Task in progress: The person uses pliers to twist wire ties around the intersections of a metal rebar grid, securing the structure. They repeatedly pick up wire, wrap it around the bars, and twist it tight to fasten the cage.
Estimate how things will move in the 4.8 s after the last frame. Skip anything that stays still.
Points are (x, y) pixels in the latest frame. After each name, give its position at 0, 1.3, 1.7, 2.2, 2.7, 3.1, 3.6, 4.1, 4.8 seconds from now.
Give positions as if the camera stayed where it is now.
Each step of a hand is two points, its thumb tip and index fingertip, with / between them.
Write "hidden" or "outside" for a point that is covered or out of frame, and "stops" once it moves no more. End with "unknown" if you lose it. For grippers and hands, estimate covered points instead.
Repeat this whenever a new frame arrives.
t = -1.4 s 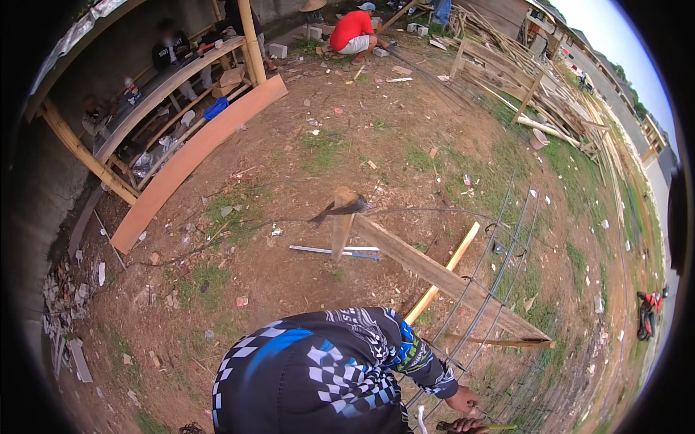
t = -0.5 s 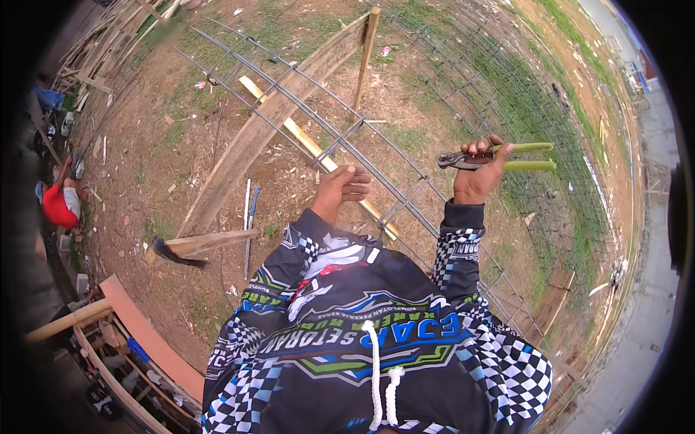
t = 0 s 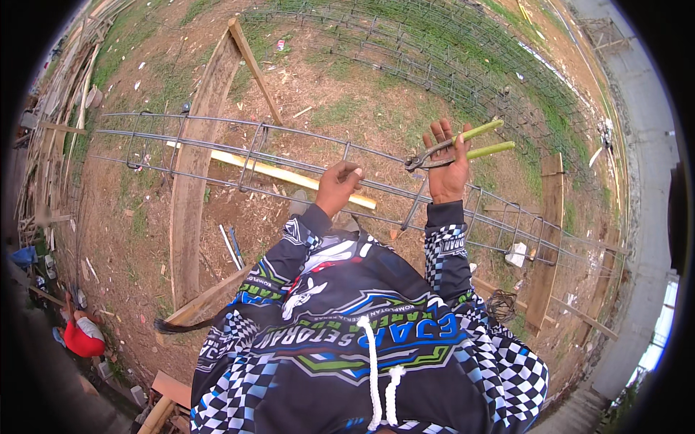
pliers with yellow-green handles: (456, 151) (460, 204) (463, 209) stops
left hand: (360, 171)/(360, 169) (368, 219)/(365, 216) (434, 178)/(436, 167) (417, 172)/(417, 161) (420, 167)/(419, 155) (397, 160)/(395, 146) (342, 163)/(341, 155) (318, 165)/(317, 159) (247, 262)/(248, 265)
right hand: (462, 138)/(465, 124) (462, 207)/(470, 193) (399, 235)/(412, 234) (382, 221)/(389, 214) (390, 229)/(405, 221) (442, 242)/(456, 242) (424, 227)/(430, 226) (422, 236)/(431, 237) (383, 250)/(384, 248)

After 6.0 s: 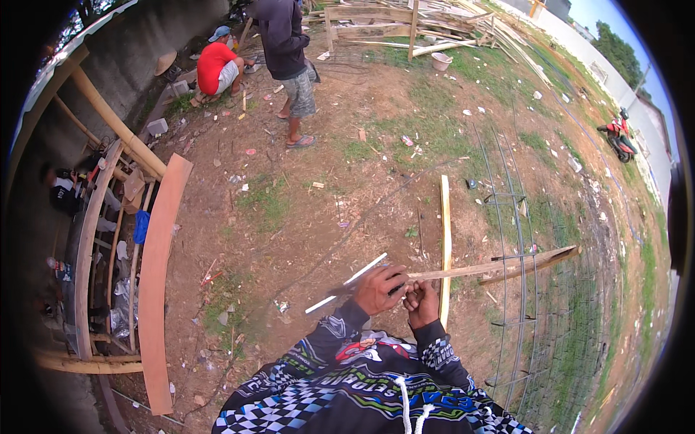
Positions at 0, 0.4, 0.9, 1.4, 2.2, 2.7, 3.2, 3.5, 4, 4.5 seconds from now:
thin wire tie: hidden (419, 279) (528, 265) (550, 271) (316, 184) (279, 173) (281, 178) (281, 183) stops
left hand: (404, 289)/(405, 279) (409, 286)/(408, 278) (412, 285)/(411, 276) (416, 290)/(417, 273) (308, 187)/(328, 178) (281, 177)/(287, 165) (279, 182)/(292, 174) (277, 186)/(288, 178) (275, 189)/(287, 181) (279, 190)/(292, 183)
right hand: (422, 280)/(417, 287) (443, 266)/(439, 278) (571, 246)/(565, 260) (579, 283)/(570, 278) (408, 321)/(404, 336) (408, 323)/(409, 336) (406, 328)/(402, 325) (413, 344)/(404, 338) (425, 329)/(413, 330) (396, 327)/(389, 327)

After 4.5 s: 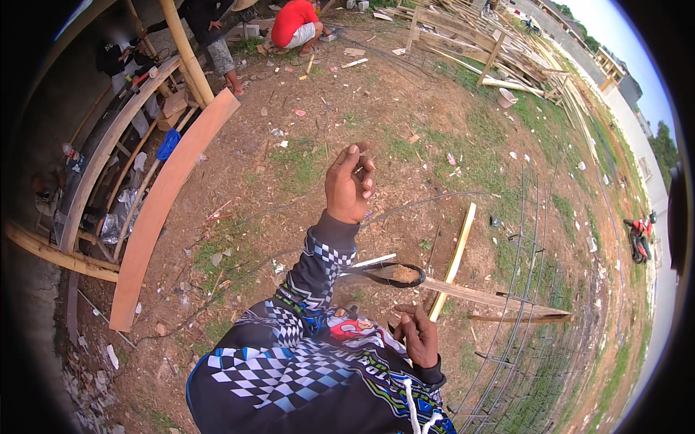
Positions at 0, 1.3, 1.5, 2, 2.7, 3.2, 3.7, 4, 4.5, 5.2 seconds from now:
thin wire tie: (356, 146) (338, 158) (335, 157) (319, 130) (321, 125) (312, 121) (378, 141) (491, 217) (510, 299) (484, 381)
left hand: (352, 147)/(366, 146) (337, 158)/(348, 156) (334, 158)/(345, 158) (314, 139)/(323, 135) (319, 130)/(327, 125) (309, 125)/(319, 122) (380, 145)/(391, 144) (494, 225)/(500, 230) (507, 296)/(507, 304) (492, 373)/(485, 376)
right hand: (406, 317)/(398, 316) (423, 333)/(421, 332) (428, 332)/(426, 332) (429, 335)/(432, 332) (428, 333)/(432, 335) (419, 329)/(414, 316) (420, 343)/(418, 332) (464, 342)/(456, 338) (465, 380)/(459, 377) (471, 394)/(473, 391)

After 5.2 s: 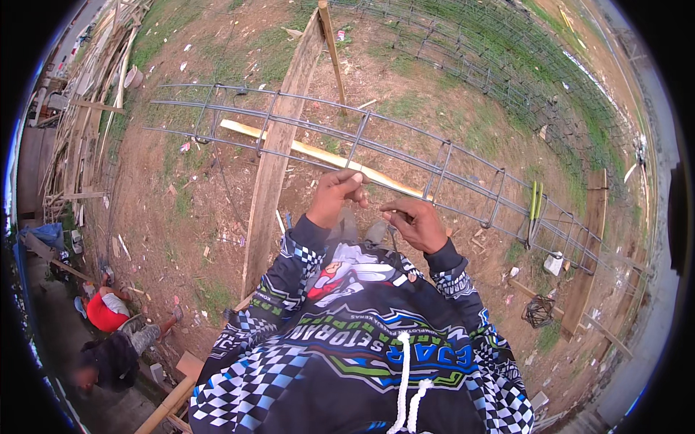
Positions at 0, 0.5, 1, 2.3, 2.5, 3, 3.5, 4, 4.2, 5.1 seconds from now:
thin wire tie: (371, 192) (364, 118) (376, 122) (369, 124) (372, 125) (371, 123) (372, 123) (372, 101) (378, 112) (364, 110)
left hand: (360, 179)/(366, 185) (356, 122)/(346, 124) (377, 115)/(378, 116) (371, 121)/(366, 119) (373, 120)/(369, 119) (372, 119)/(368, 118) (376, 118)/(373, 118) (377, 122)/(370, 102) (380, 116)/(375, 106) (372, 106)/(362, 113)
right hand: (387, 217)/(384, 210) (367, 134)/(371, 137) (371, 141)/(378, 142) (370, 134)/(375, 136) (374, 130)/(380, 135) (370, 138)/(374, 131) (380, 138)/(382, 141) (377, 83)/(381, 82) (388, 100)/(395, 97) (525, 181)/(537, 180)

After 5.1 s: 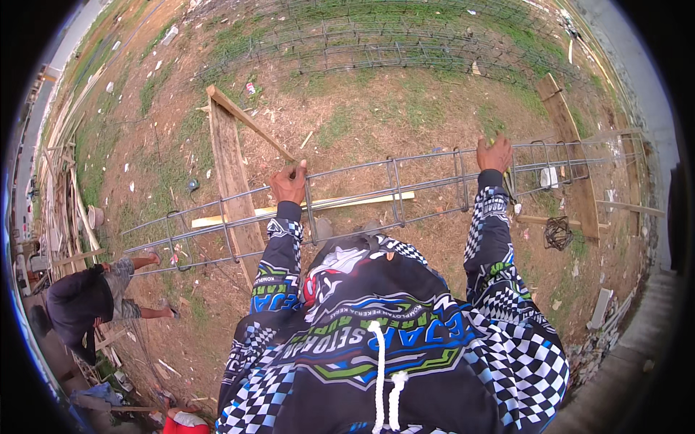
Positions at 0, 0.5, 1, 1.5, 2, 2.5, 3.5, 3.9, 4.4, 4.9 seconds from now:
pliers with yellow-green handles: (505, 174) (507, 169) (367, 136) (337, 142) (318, 125) (290, 137) (314, 120) (296, 152) (292, 152) (297, 109)
left hand: (305, 164)/(301, 173) (301, 179)/(301, 168) (310, 182)/(301, 164) (311, 184)/(300, 161) (276, 133)/(286, 137) (267, 105)/(286, 101) (327, 97)/(320, 97) (310, 130)/(303, 130) (311, 127)/(308, 136) (310, 93)/(300, 100)
right hand: (479, 146)/(490, 136) (505, 175)/(513, 164) (362, 137)/(374, 119) (332, 137)/(340, 126) (308, 116)/(305, 134) (271, 151)/(286, 136) (294, 132)/(295, 133) (285, 141)/(290, 137) (282, 165)/(288, 142) (280, 139)/(287, 127)

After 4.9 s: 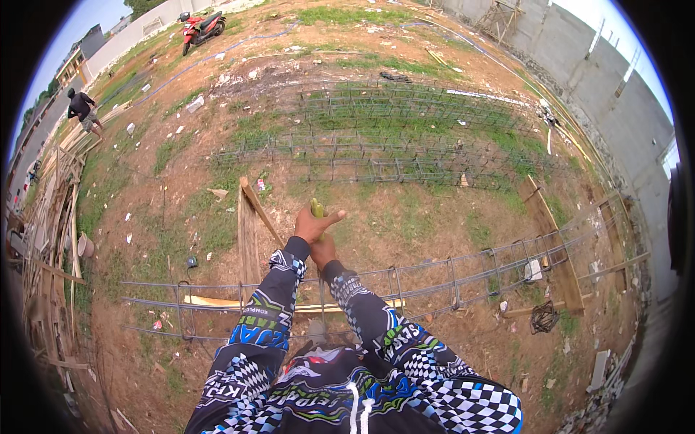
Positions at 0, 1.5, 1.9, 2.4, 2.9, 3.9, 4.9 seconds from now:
pliers with yellow-green handles: (319, 220) (322, 248) (323, 243) (326, 260) (350, 289) (478, 277) (478, 277)
left hand: (333, 208)/(323, 213) (329, 210)/(338, 215) (308, 194)/(320, 217) (276, 205)/(310, 209) (286, 195)/(320, 208) (314, 282)/(334, 297) (338, 292)/(358, 307)
right hand: (299, 243)/(306, 234) (315, 258)/(314, 250) (309, 259)/(316, 249) (327, 243)/(316, 240) (356, 298)/(339, 272) (445, 306)/(456, 311) (433, 313)/(438, 313)

